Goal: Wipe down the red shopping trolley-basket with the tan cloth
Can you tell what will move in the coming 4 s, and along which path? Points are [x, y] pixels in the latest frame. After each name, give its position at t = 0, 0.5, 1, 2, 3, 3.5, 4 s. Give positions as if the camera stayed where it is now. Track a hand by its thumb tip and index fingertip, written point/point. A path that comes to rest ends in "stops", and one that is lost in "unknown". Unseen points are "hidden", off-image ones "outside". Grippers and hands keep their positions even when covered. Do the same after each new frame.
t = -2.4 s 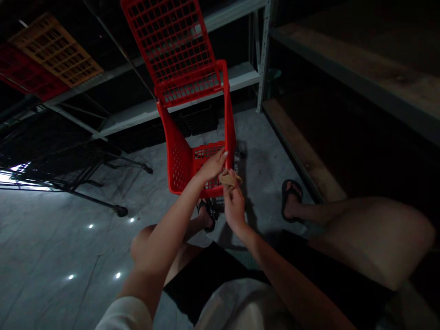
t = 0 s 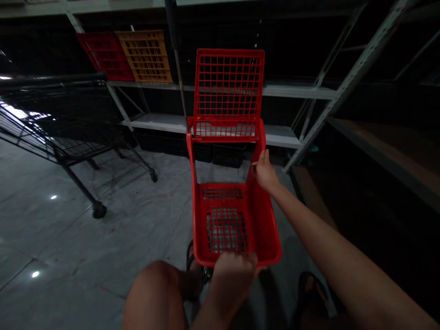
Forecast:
red shopping trolley: [227, 179] [228, 184] [222, 183] [228, 190] [239, 189] [250, 187] [266, 214]
tan cloth: [254, 167] [262, 240] [258, 208] [284, 214] [294, 224] [301, 232] hidden
left hand: [260, 268]/[250, 262] [256, 260]/[243, 254] [263, 260]/[248, 251] [257, 263]/[248, 253] [218, 195]/[213, 193] [245, 205]/[238, 202] [236, 258]/[255, 238]
right hand: [254, 166]/[261, 150] [267, 249]/[271, 214] [255, 207]/[262, 184] [285, 216]/[292, 201] unknown

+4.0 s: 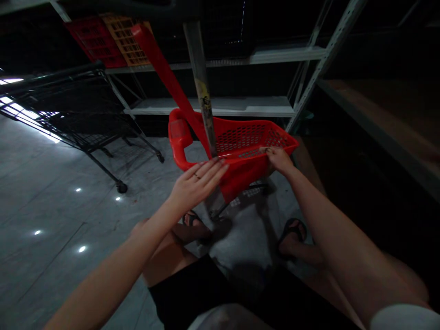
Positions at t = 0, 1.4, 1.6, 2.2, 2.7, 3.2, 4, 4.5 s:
red shopping trolley: [232, 151] [232, 155] [235, 152] [248, 145] [252, 155] [252, 147] [253, 150] [259, 145]
tan cloth: hidden [272, 179] [284, 173] [265, 160] [279, 168] [280, 159] [279, 165] [255, 155]
left hand: [215, 179]/[226, 167] [255, 168]/[256, 146] [214, 155]/[206, 136] [220, 159]/[219, 155] [240, 164]/[226, 158] [230, 160]/[225, 153] [240, 166]/[228, 155] [240, 165]/[228, 158]

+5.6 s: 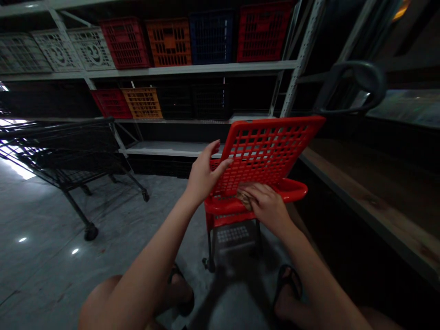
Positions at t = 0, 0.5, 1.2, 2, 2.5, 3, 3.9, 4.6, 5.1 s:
red shopping trolley: [244, 192] [252, 191] [251, 196] [257, 211] [259, 215] [258, 224] [247, 230] [228, 222] [231, 223]
tan cloth: [245, 196] [267, 166] [233, 157] [228, 152] [271, 145] [270, 175] [269, 189] [239, 181] [228, 190]
left hand: [227, 160]/[222, 145] [243, 140]/[242, 150] [228, 139]/[228, 150] [230, 158]/[234, 169] [234, 163]/[239, 173] [224, 177]/[225, 185] [212, 198]/[214, 209] [199, 214]/[200, 215] [203, 216]/[201, 224]
right hand: [250, 195]/[237, 189] [276, 168]/[266, 151] [236, 152]/[224, 142] [228, 148]/[216, 140] [277, 136]/[267, 131] [279, 188]/[276, 191] [274, 187]/[269, 189] [239, 192]/[234, 193] [230, 201]/[220, 196]

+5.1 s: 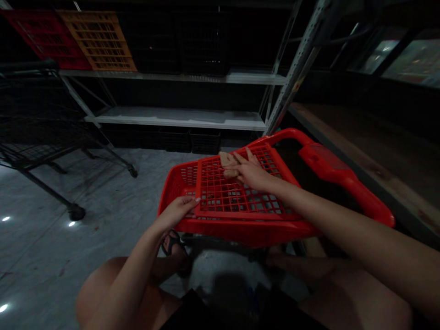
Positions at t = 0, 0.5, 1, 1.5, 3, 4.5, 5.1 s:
red shopping trolley: [237, 202] [246, 196] [245, 194] [247, 194] [248, 205] [245, 198] [244, 196]
tan cloth: [230, 164] [275, 147] [298, 190] hidden [311, 195] [267, 202] [287, 206]
left hand: [205, 197]/[202, 205] [222, 199]/[218, 208] [221, 201]/[219, 208] [221, 201]/[218, 209] [226, 218]/[223, 226] [213, 228]/[210, 233] [203, 214]/[200, 219]
right hand: [233, 176]/[221, 171] [282, 153]/[274, 154] [313, 197]/[297, 200] unknown

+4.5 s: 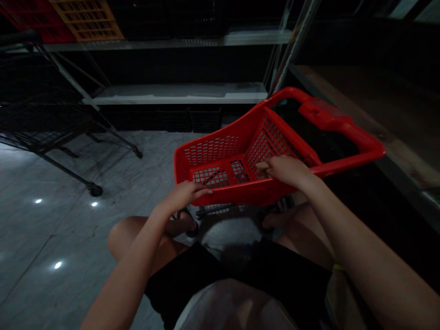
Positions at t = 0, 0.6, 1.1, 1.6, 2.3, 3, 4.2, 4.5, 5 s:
red shopping trolley: [241, 165] [240, 163] [245, 150] [246, 155] [246, 143] [236, 152] [232, 146] [228, 141] [232, 132]
tan cloth: [262, 169] [279, 169] [241, 165] [319, 149] [232, 168] [278, 139] [242, 151] [182, 113] [250, 125]
left hand: [211, 191]/[209, 196] [203, 181]/[200, 187] [218, 168]/[219, 163] [226, 162]/[222, 160] [218, 142]/[218, 158] [195, 123]/[199, 135] [235, 150]/[241, 143] [171, 121]/[180, 112] [236, 129]/[251, 120]
right hand: [267, 170]/[264, 171] [280, 171]/[279, 170] [247, 168]/[246, 166] [330, 155]/[325, 155] [235, 171]/[227, 161] [266, 157]/[252, 141] [254, 156]/[256, 170] [251, 144]/[257, 155] [264, 133]/[262, 143]

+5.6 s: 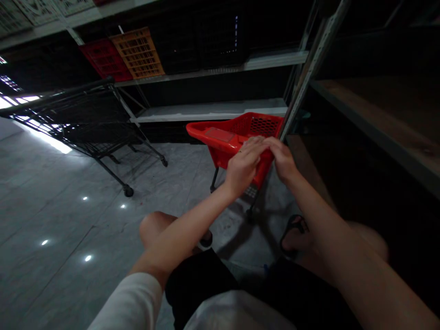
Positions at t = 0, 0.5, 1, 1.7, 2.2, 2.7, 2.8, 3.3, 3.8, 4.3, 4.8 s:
red shopping trolley: [244, 142] [236, 148] [219, 142] [223, 156] [224, 156] [222, 157] [225, 156] [224, 157] [226, 158] [219, 150] [214, 153]
tan cloth: [239, 140] [220, 141] [208, 147] [212, 159] [215, 170] hidden hidden hidden hidden hidden hidden
left hand: [251, 153]/[266, 142] [210, 148]/[217, 142] [211, 156]/[219, 153] [203, 156]/[207, 153] [239, 158]/[234, 160] [193, 151]/[188, 156] [192, 146]/[190, 153] [272, 170]/[266, 172] [194, 151]/[192, 156] [240, 159]/[236, 164] [199, 146]/[198, 151]
right hand: [266, 143]/[260, 150] [262, 151]/[250, 139] [227, 147]/[220, 138] [252, 160]/[256, 160] [261, 169]/[264, 171] [260, 171]/[265, 175] [263, 170]/[265, 176] [271, 173]/[264, 177] [267, 174]/[267, 181] [252, 176]/[252, 183] [254, 172]/[254, 179]

